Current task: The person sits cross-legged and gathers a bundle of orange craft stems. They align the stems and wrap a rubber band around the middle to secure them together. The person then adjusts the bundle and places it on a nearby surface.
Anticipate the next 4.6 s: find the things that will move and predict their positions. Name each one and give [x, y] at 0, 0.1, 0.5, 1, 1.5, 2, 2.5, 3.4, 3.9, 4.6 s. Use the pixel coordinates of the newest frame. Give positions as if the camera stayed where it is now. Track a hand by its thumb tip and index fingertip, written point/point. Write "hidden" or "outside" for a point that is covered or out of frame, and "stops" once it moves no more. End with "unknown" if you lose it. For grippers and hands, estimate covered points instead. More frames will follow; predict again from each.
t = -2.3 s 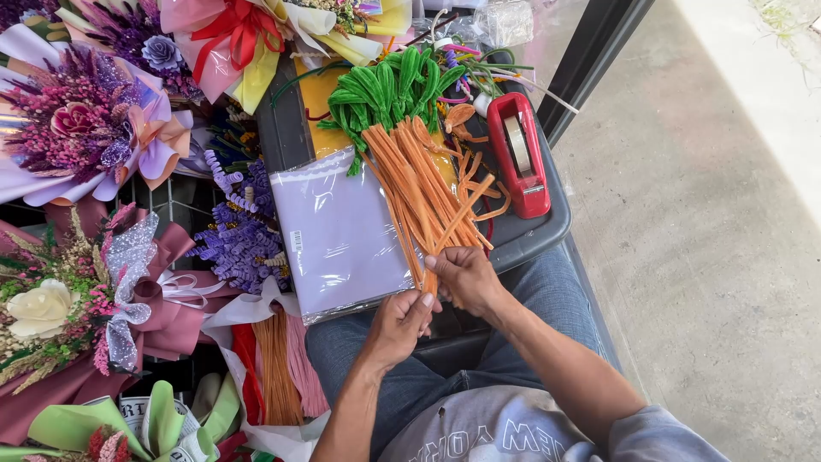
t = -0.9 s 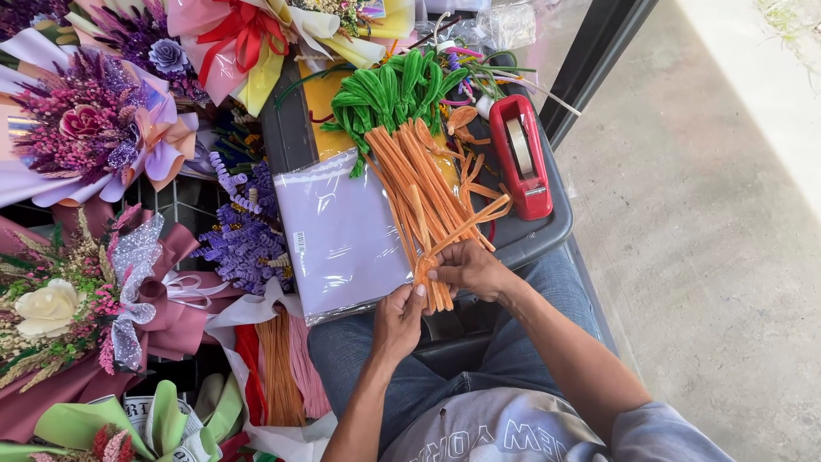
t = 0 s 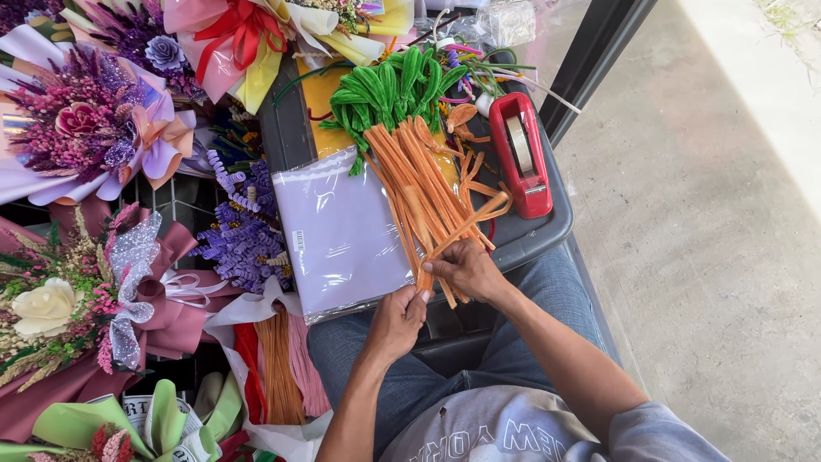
orange pipe cleaner petal: [425, 277] [425, 279] [422, 277] [422, 275] [424, 278] [414, 265] [415, 264] [412, 267] [422, 275] [418, 266]
left hand: [424, 291]/[426, 315] [427, 294]/[428, 318] [424, 292]/[437, 305] [426, 285]/[439, 294] [424, 290]/[435, 305] [412, 284]/[423, 303] [412, 283]/[426, 303] [420, 281]/[430, 300] [423, 289]/[432, 309] [416, 280]/[426, 307]
right hand: [419, 265]/[428, 275] [419, 268]/[429, 277] [419, 271]/[423, 269] [417, 266]/[416, 258] [418, 273]/[422, 272] [423, 264]/[420, 262] [429, 275]/[427, 273] [412, 277]/[415, 277] [409, 274]/[409, 265] [414, 255]/[420, 264]

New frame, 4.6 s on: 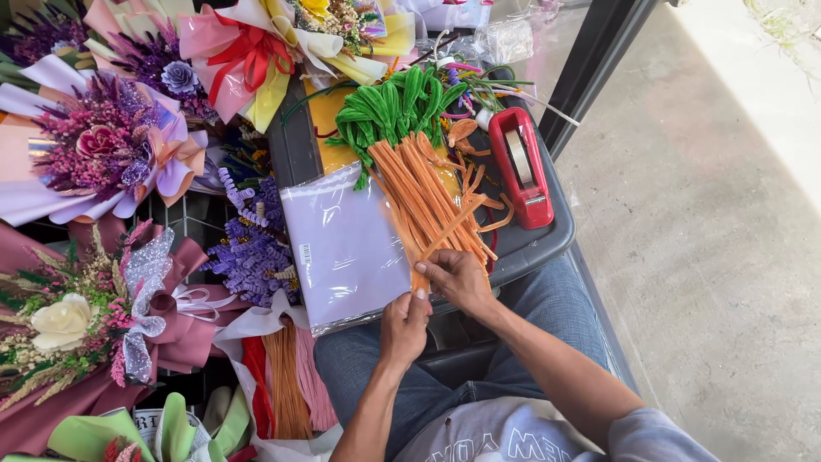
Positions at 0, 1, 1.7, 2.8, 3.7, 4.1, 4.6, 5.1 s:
orange pipe cleaner petal: [419, 276] [425, 283] [425, 283] [425, 276] [427, 264] [434, 257] [431, 259] [420, 255]
left hand: [419, 290]/[429, 316] [421, 299]/[433, 327] [423, 298]/[435, 323] [432, 291]/[444, 318] [437, 280]/[445, 308] [449, 272]/[459, 300] [445, 275]/[455, 305] [435, 254]/[446, 283]
right hand: [416, 265]/[422, 274] [432, 267]/[438, 267] [435, 270]/[435, 276] [432, 261]/[436, 261] [440, 255]/[438, 260] [454, 251]/[450, 263] [442, 263]/[442, 275] [439, 266]/[431, 267]

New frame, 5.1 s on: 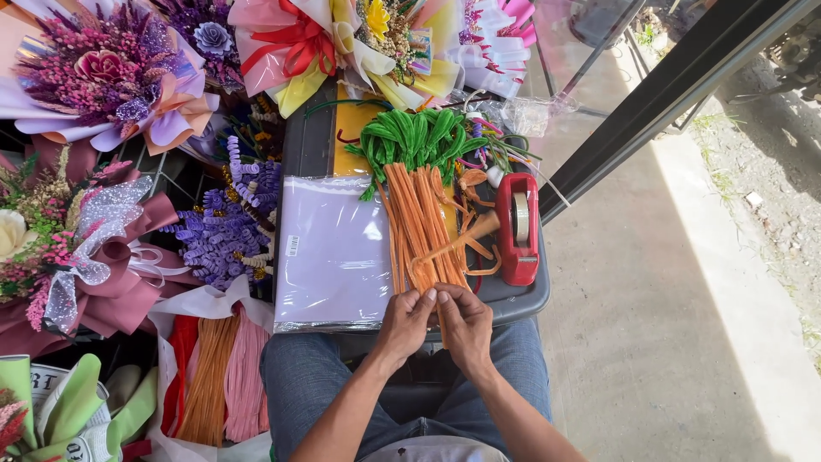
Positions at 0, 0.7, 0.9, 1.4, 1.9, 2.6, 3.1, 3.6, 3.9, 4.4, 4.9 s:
orange pipe cleaner petal: [425, 276] [420, 263] [422, 261] [424, 261] [425, 270] [444, 313] [437, 297] [432, 291] [431, 289] [434, 290] [426, 279]
left hand: [440, 280]/[443, 309] [425, 275]/[438, 268] [431, 271]/[446, 267] [440, 272]/[445, 254] [433, 276]/[445, 269] [460, 337]/[448, 362] [454, 299]/[422, 336] [447, 302]/[416, 337] [440, 299]/[414, 334] [446, 299]/[428, 333] [443, 290]/[437, 322]
right hand: [439, 291]/[431, 291] [428, 292]/[426, 278] [428, 296]/[433, 275] [436, 289]/[439, 277] [436, 301]/[429, 312] [438, 287]/[451, 311] [444, 286]/[442, 283] [437, 291]/[437, 288] [441, 290]/[440, 294] [439, 288]/[435, 292] [448, 293]/[431, 295]

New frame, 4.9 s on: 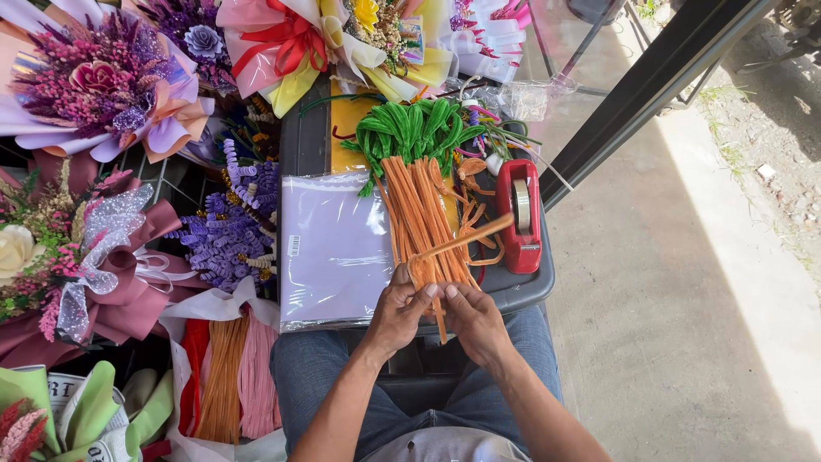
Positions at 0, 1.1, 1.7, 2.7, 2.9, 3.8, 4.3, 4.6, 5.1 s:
orange pipe cleaner petal: [423, 273] [430, 275] [430, 279] [434, 274] [437, 276] [436, 289] [429, 297] [423, 314] [432, 300]
left hand: [440, 283]/[436, 316] [430, 263]/[433, 281] [425, 262]/[438, 262] [433, 264]/[434, 268] [439, 270]/[438, 267] [443, 292]/[456, 307] [433, 299]/[430, 330] [414, 301]/[420, 313] [424, 278]/[434, 283]
right hand: [447, 285]/[431, 289] [438, 298]/[434, 314] [440, 298]/[438, 316] [441, 293]/[437, 312] [443, 293]/[440, 311] [440, 315]/[435, 328] [432, 318]/[426, 334] [424, 331]/[423, 350] [435, 319]/[431, 339]

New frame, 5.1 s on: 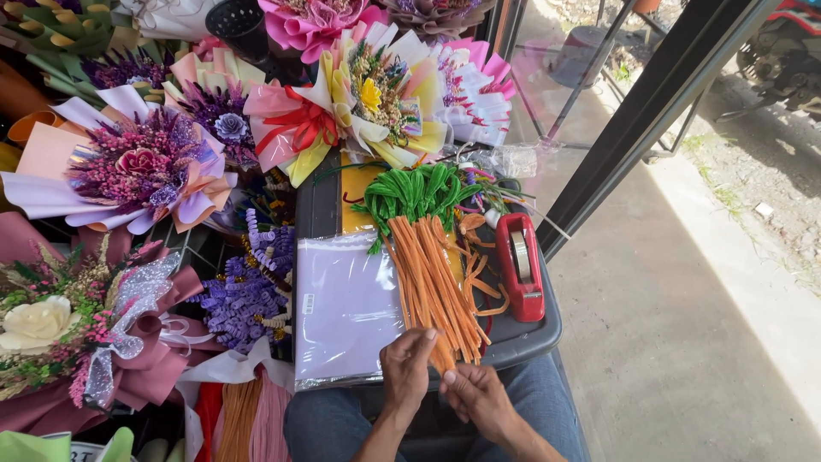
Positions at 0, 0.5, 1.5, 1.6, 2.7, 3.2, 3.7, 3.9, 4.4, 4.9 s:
orange pipe cleaner petal: [441, 353] [453, 341] [471, 334] [467, 334] [458, 323] [448, 329] [443, 331] [439, 331] [434, 328] [428, 325]
left hand: [432, 331]/[442, 336] [439, 332]/[433, 349] [451, 326]/[453, 329] [446, 324]/[451, 330] [453, 335]/[456, 340] [460, 340]/[458, 343] [457, 339]/[452, 342] [455, 338]/[450, 340] [451, 330]/[444, 325] [446, 326]/[440, 320]
right hand: [445, 372]/[443, 393] [460, 358]/[461, 381] [482, 353]/[475, 373] [477, 354]/[471, 374] [462, 343]/[455, 365] [455, 345]/[461, 371] [450, 345]/[463, 366] [452, 350]/[459, 377] [451, 351]/[464, 362] [449, 350]/[451, 329]

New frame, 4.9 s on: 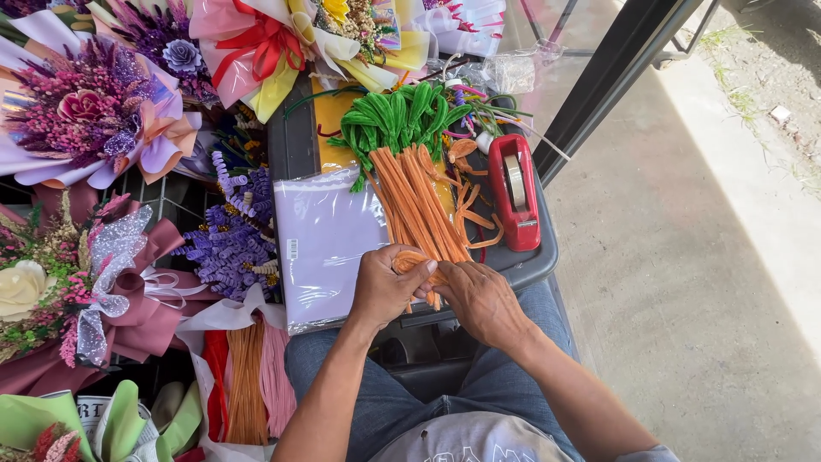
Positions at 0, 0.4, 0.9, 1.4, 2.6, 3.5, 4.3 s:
orange pipe cleaner petal: [413, 264] [408, 269] [421, 292] [425, 306] [443, 277] [448, 269] [454, 288]
left hand: [432, 264]/[425, 258] [429, 270]/[422, 262] [426, 295]/[432, 293] [421, 315]/[411, 319] [427, 296]/[430, 301] [429, 284]/[437, 286] [444, 298]/[454, 301]
right hand: [436, 288]/[438, 267] [438, 282]/[430, 275] [436, 293]/[431, 289] [432, 310]/[445, 315] [444, 285]/[453, 242] [437, 273]/[437, 276] [447, 290]/[445, 289]

